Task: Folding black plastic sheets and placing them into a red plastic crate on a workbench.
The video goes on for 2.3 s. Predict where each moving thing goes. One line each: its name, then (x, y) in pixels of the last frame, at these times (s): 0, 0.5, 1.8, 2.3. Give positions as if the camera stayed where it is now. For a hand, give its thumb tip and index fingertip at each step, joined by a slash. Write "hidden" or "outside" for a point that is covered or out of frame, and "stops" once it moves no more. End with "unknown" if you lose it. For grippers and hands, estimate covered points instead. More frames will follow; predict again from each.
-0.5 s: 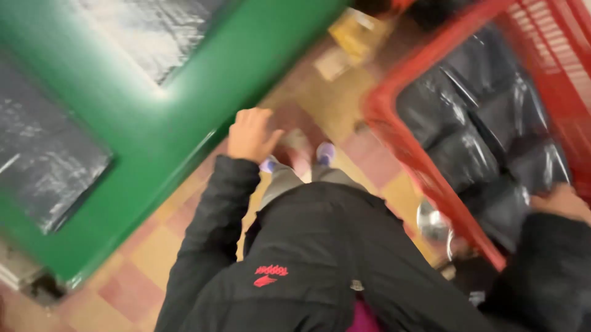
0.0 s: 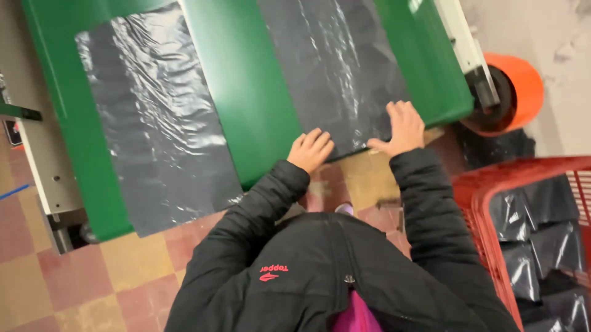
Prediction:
black plastic sheet: (334, 74) (289, 65) (290, 30) (314, 48)
left hand: (324, 147)/(328, 136) (296, 137)/(297, 134) (296, 46)/(293, 30) (253, 63)/(266, 58)
right hand: (374, 140)/(395, 104) (386, 131)/(385, 125) (314, 8)/outside (354, 67)/(346, 59)

